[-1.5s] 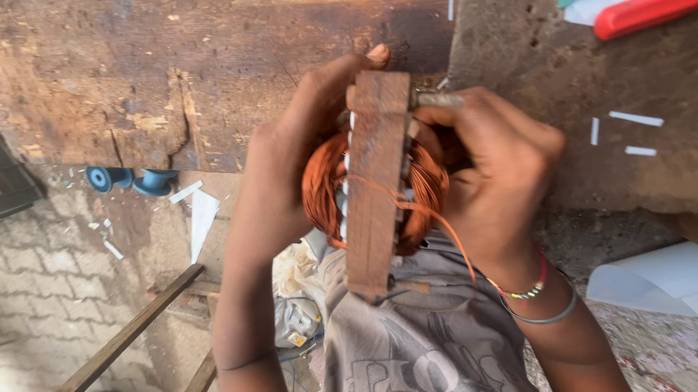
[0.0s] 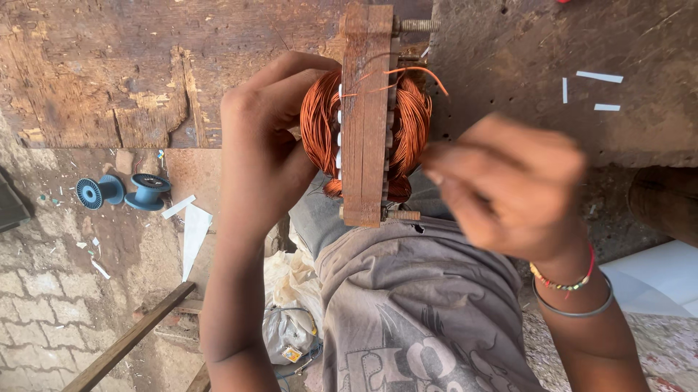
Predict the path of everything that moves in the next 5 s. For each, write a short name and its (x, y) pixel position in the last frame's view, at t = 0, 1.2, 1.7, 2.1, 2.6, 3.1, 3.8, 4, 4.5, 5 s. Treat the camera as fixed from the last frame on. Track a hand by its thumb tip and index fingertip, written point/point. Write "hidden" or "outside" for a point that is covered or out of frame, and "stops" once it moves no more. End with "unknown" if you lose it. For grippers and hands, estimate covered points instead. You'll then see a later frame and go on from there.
rusty motor stator with copper windings: (365, 118) (358, 124) (363, 121) (354, 121) (349, 121) (351, 121) (353, 119) (367, 122) (343, 116) (341, 115)
left hand: (334, 116)/(341, 91) (328, 116)/(330, 91) (323, 118)/(335, 71) (313, 157)/(307, 151) (311, 158)/(336, 114) (328, 144)/(350, 104) (376, 135)/(371, 79) (377, 143)/(372, 90) (361, 118)/(375, 63) (339, 135)/(353, 81)
right hand: (448, 166)/(434, 155) (407, 124)/(418, 93) (418, 98)/(415, 79) (413, 98)/(410, 91) (402, 99)/(407, 93) (410, 104)/(413, 102) (407, 107)/(411, 102) (414, 104)/(412, 97) (401, 107)/(408, 102) (402, 105)/(412, 99)

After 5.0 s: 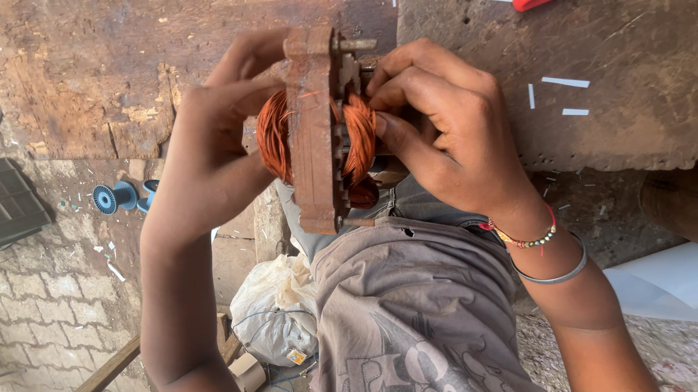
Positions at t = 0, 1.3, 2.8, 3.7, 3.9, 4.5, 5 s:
rusty motor stator with copper windings: (314, 132) (328, 129) (321, 139) (324, 136) (320, 142) (325, 154) (330, 153)
left hand: (313, 151)/(323, 98) (323, 129)/(312, 108) (303, 123)/(298, 102) (301, 103)/(298, 92) (324, 109)/(309, 68) (322, 121)/(305, 46) (323, 117)/(305, 43)
right hand: (374, 119)/(385, 113) (363, 122)/(362, 102) (360, 101)/(364, 86) (371, 98)/(370, 91) (375, 103)/(369, 96) (366, 103)/(367, 97) (355, 100)/(368, 97)

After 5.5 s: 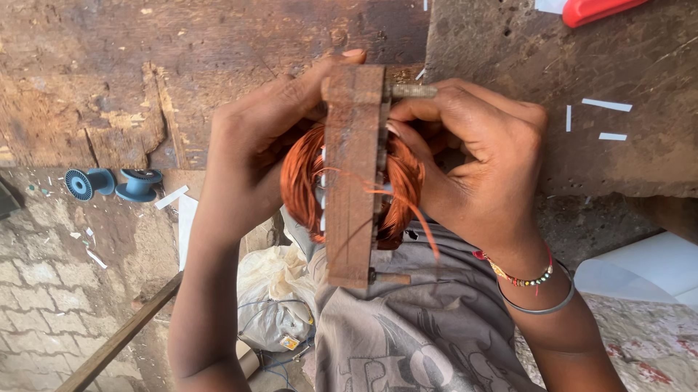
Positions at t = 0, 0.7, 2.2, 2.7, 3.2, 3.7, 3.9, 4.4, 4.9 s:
rusty motor stator with copper windings: (352, 176) (362, 157) (347, 145) (360, 154) (349, 133) (364, 154) (371, 151) (358, 162) (360, 146)
left hand: (341, 141)/(340, 56) (357, 135)/(348, 90) (317, 139)/(320, 114) (321, 143)/(327, 98) (326, 112)/(323, 99) (360, 139)/(346, 53) (371, 134)/(363, 45) (378, 148)/(372, 60) (331, 289)/(319, 272)
right hand: (387, 120)/(398, 115) (400, 136)/(409, 118) (408, 121)/(413, 114) (412, 128)/(418, 99) (416, 128)/(408, 110) (400, 128)/(423, 121) (410, 123)/(429, 122) (486, 244)/(477, 226) (463, 308)/(458, 302)

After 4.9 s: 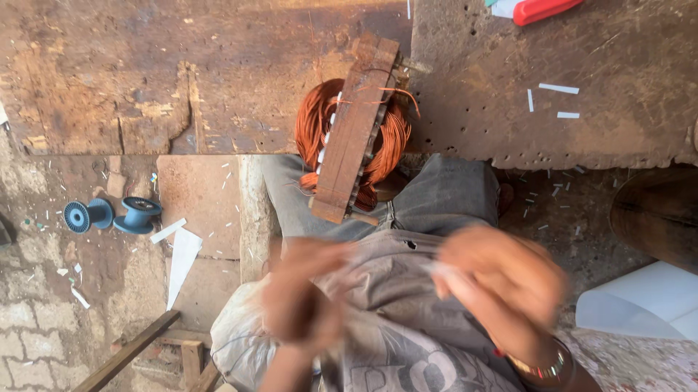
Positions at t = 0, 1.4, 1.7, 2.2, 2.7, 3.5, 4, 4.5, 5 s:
rusty motor stator with copper windings: (352, 128) (373, 143) (378, 140) (377, 138) (370, 137) (370, 130) (369, 129) (358, 137) (366, 135)
left hand: (325, 257)/(316, 236) (348, 114)/(351, 58) (357, 110)/(370, 53) (354, 110)/(366, 51) (355, 118)/(357, 44) (353, 119)/(359, 52) (356, 106)/(358, 52) (365, 124)/(367, 47) (351, 121)/(371, 55)
right hand: (443, 271)/(438, 265) (429, 131)/(418, 115) (416, 132)/(415, 110) (378, 133)/(398, 108) (380, 135)/(387, 104) (422, 126)/(414, 103) (401, 127)/(409, 103) (385, 127)/(415, 117) (399, 129)/(409, 106)

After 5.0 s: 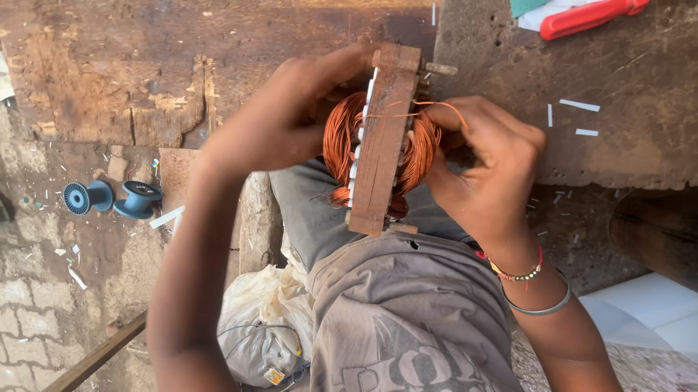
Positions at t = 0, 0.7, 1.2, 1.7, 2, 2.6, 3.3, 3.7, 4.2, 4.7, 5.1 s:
rusty motor stator with copper windings: (383, 139) (382, 131) (378, 140) (380, 132) (385, 135) (391, 132) (382, 116) (338, 143) (366, 121) (372, 122) (365, 128)
left hand: (367, 122)/(394, 53) (372, 116)/(373, 67) (370, 135)/(399, 58) (377, 101)/(397, 57) (332, 162)/(311, 101) (388, 237)/(349, 145) (334, 27)/(335, 34) (358, 52)/(351, 76) outside (315, 206)/(332, 92) (327, 172)/(336, 129)
right hand: (417, 133)/(431, 110) (399, 126)/(425, 103) (399, 118)/(422, 114) (412, 116)/(424, 107) (448, 157)/(448, 137) (421, 197)/(419, 154) (437, 178)/(446, 77) (438, 173)/(443, 140) (410, 127)/(419, 105) (409, 145)/(416, 138) (441, 139)/(437, 127)

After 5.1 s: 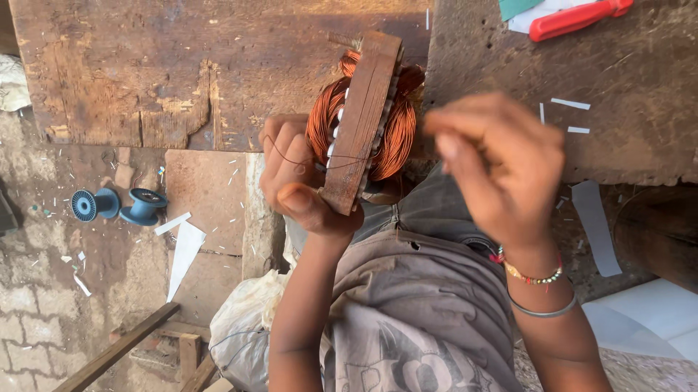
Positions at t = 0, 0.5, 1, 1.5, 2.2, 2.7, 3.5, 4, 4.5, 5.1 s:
rusty motor stator with copper windings: (362, 123) (368, 124) (376, 122) (376, 122) (372, 125) (376, 133) (374, 138) (368, 135) (367, 136) (364, 142)
left hand: (325, 162)/(337, 127) (348, 89)/(351, 89) (247, 153)/(247, 151) (288, 180)/(277, 171) (359, 98)/(370, 60) (345, 103)/(376, 46) (350, 98)/(372, 48) (340, 96)/(343, 95) (335, 105)/(338, 99) (354, 118)/(376, 45)
right hand: (437, 139)/(433, 127) (412, 123)/(419, 109) (468, 155)/(466, 143) (466, 245)/(475, 217) (462, 79)/(450, 57) (423, 127)/(418, 102) (441, 124)/(432, 107) (424, 156)/(428, 151) (434, 133)/(425, 108) (399, 125)/(404, 97)

